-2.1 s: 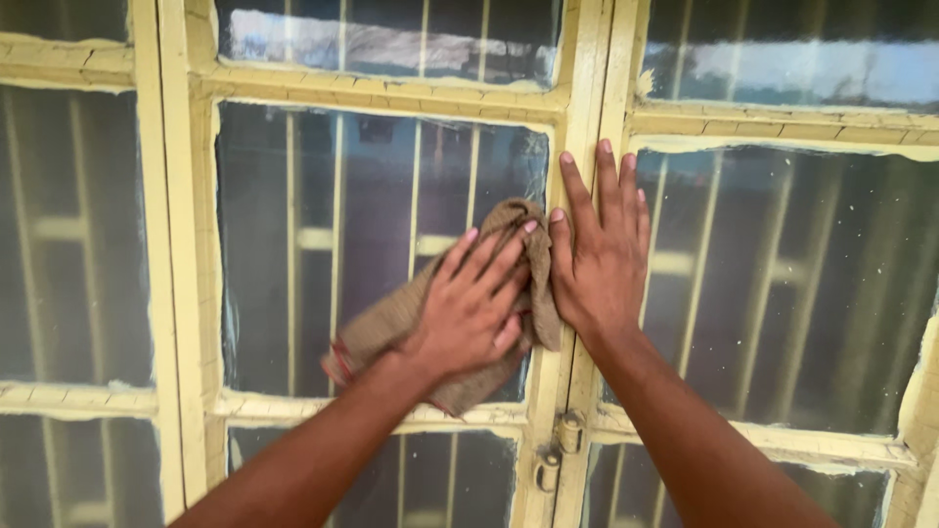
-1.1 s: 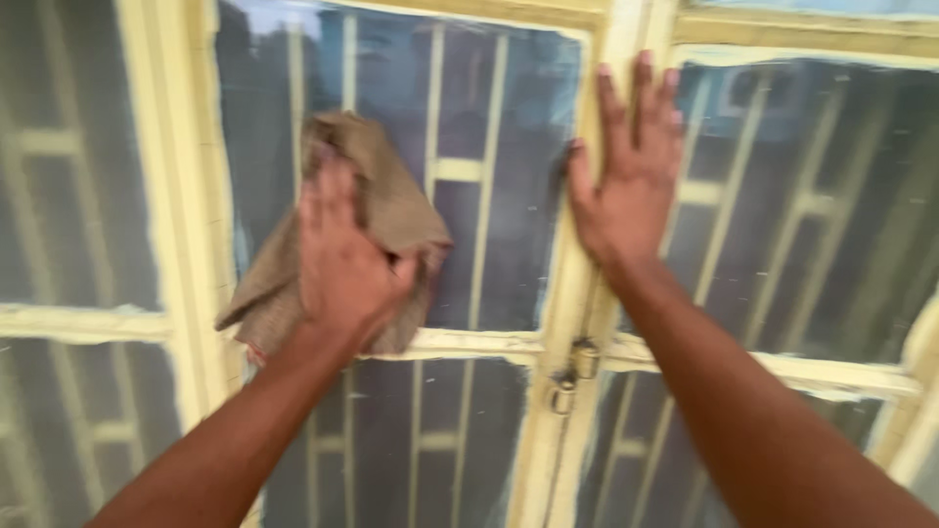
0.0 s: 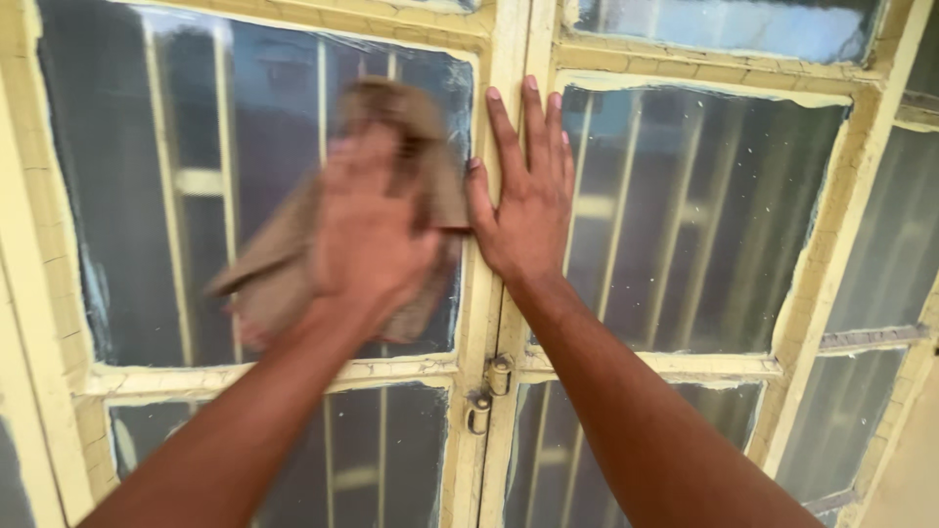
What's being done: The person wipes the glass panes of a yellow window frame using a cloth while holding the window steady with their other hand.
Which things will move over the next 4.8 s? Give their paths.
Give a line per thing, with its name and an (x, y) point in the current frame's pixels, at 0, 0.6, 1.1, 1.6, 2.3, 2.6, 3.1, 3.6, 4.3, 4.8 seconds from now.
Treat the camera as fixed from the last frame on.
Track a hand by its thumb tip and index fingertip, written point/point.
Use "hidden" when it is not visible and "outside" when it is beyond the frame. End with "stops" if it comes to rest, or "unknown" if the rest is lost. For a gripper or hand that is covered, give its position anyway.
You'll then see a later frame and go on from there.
brown cloth: (359, 227) (199, 209) (224, 182) (351, 207) (279, 193) (387, 233) (203, 238) (199, 167) (124, 168) (148, 250)
left hand: (435, 223)/(404, 150) (296, 184)/(242, 199) (290, 183)/(270, 119) (438, 203)/(416, 132) (370, 184)/(314, 146) (447, 237)/(445, 168) (274, 212)/(209, 154) (283, 155)/(239, 87) (203, 138)/(133, 80) (244, 225)/(161, 164)
right hand: (479, 160)/(497, 93) (479, 162)/(495, 90) (474, 163)/(493, 94) (481, 172)/(481, 104) (476, 164)/(478, 110) (460, 171)/(477, 112) (473, 167)/(473, 116) stops

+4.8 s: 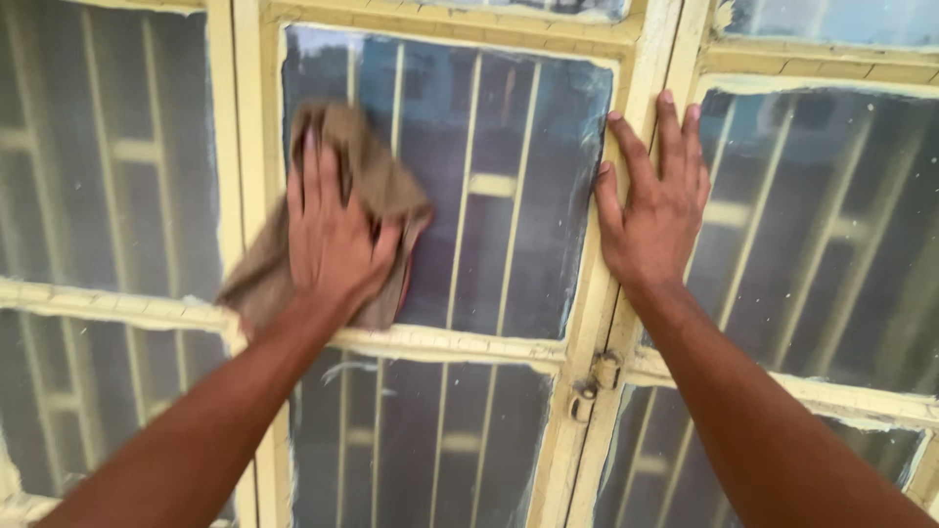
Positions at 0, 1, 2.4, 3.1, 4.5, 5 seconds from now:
brown cloth: (330, 227) (471, 144) (484, 103) (377, 74) (305, 83) (508, 80)
left hand: (400, 212)/(345, 159) (532, 126)/(504, 61) (550, 106)/(554, 29) (427, 56)/(459, 4) (373, 58)/outside (572, 70)/outside
right hand: (608, 169)/(613, 120) (604, 165)/(613, 119) (605, 168)/(612, 121) (611, 169)/(617, 125) (591, 54)/(591, 6) (606, 68)/(622, 19)

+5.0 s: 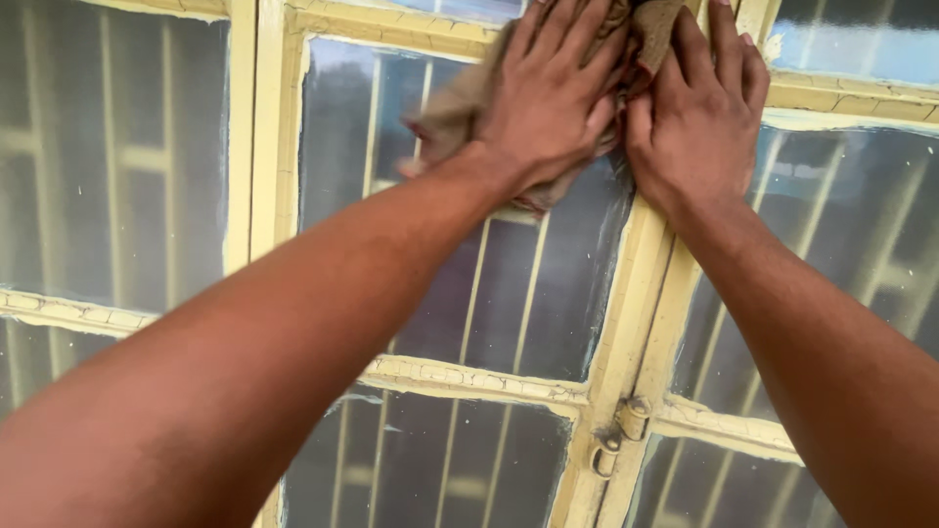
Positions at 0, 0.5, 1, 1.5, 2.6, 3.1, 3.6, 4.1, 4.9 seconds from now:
brown cloth: (543, 103) (338, 89) (576, 100) (352, 74) hidden hidden hidden (249, 177) (248, 209)
left hand: (612, 96)/(620, 19) (416, 76)/outside (637, 91)/(655, 29) (417, 72)/(413, 15) unknown
right hand: (650, 95)/(669, 46) (654, 95)/(649, 30) (661, 99)/(692, 23) (665, 95)/(667, 27) (660, 95)/(665, 27) (660, 96)/(662, 25) (658, 92)/(659, 18) (663, 94)/(661, 24) (659, 104)/(660, 37)

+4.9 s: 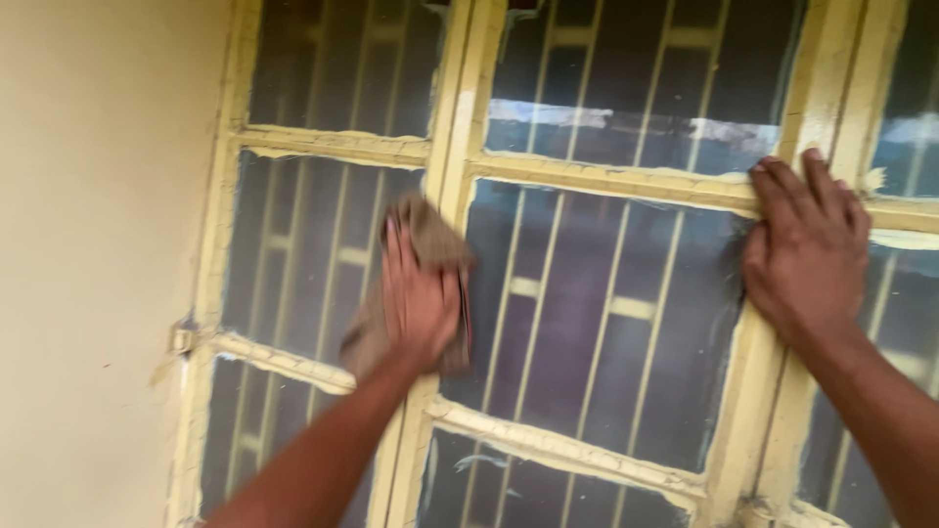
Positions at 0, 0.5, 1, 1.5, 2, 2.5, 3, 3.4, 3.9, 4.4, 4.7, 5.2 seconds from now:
brown cloth: (414, 293) (445, 80) (441, 116) (419, 243) (413, 311) (434, 129) (460, 87) (429, 145) (426, 183) (405, 313) (403, 372) (423, 191)
left hand: (449, 259)/(406, 227) (493, 40)/(454, 12) (489, 69)/(456, 47) (466, 219)/(452, 184) (436, 295)/(422, 261) (488, 94)/(460, 56) (491, 75)/(479, 40) (481, 116)/(456, 77) (477, 150)/(458, 112) (448, 298)/(440, 274) (438, 362)/(433, 347) (469, 164)/(464, 161)
right hand: (763, 223)/(760, 171) (762, 219)/(760, 164) (758, 219)/(761, 158) (687, 247)/(696, 169) (677, 259)/(681, 185) (682, 254)/(677, 187) (683, 252)/(675, 191) (674, 249)/(671, 188) (516, 195)/(507, 143) stops

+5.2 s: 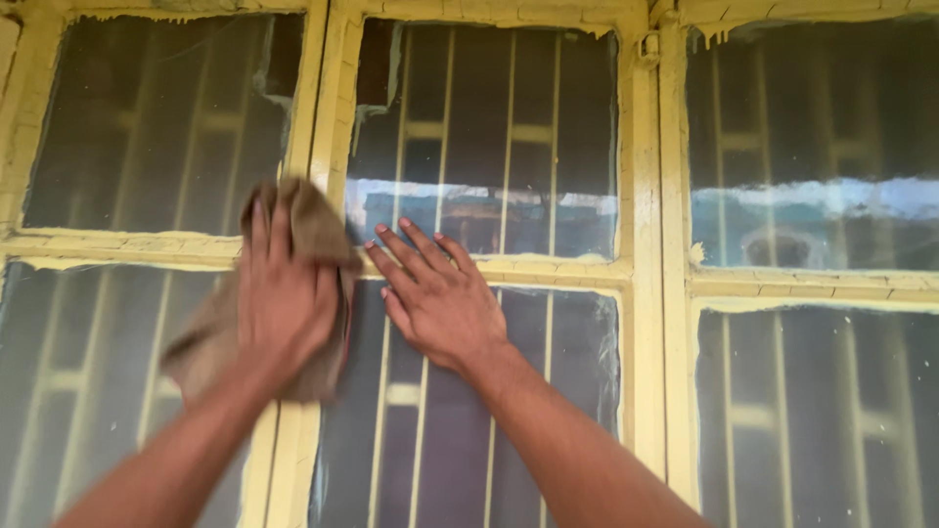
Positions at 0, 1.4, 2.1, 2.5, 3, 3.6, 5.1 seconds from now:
brown cloth: (271, 301) (269, 327) (247, 497) outside outside (265, 331) (291, 184)
left hand: (327, 266)/(323, 261) (325, 288)/(303, 259) (309, 446)/(296, 404) (305, 481)/(277, 429) outside/(262, 488) (321, 285)/(285, 233) (339, 119)/(323, 110)

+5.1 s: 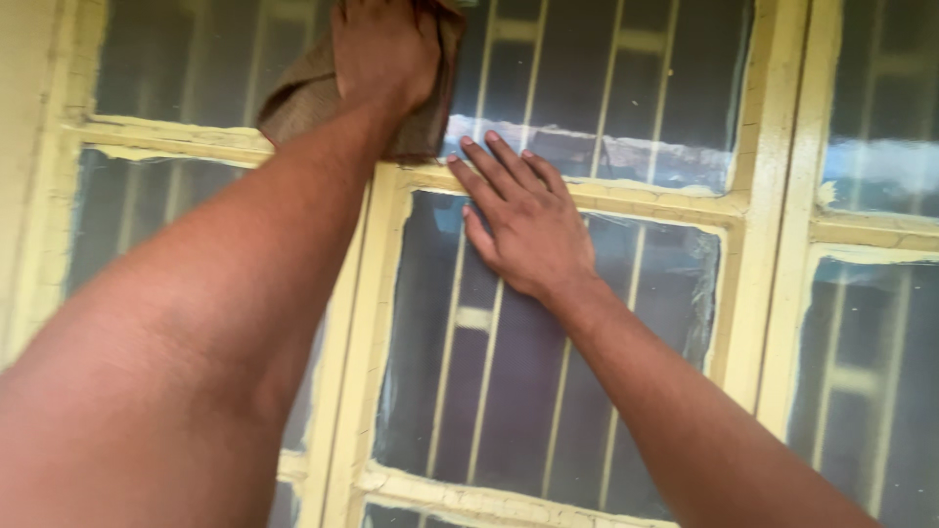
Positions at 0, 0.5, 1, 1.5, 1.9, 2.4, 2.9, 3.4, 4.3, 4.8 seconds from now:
brown cloth: (370, 85) (359, 146) (337, 302) (332, 314) (335, 322) (324, 375) (227, 324) (192, 355) (69, 301) (172, 317)
left hand: (429, 8)/outside (419, 106)/(384, 63) (394, 274)/(367, 224) (389, 287)/(361, 241) (390, 299)/(363, 258) (384, 352)/(355, 304) (298, 308)/(299, 250) (259, 340)/(271, 301) (158, 280)/(109, 218) (238, 303)/(225, 315)

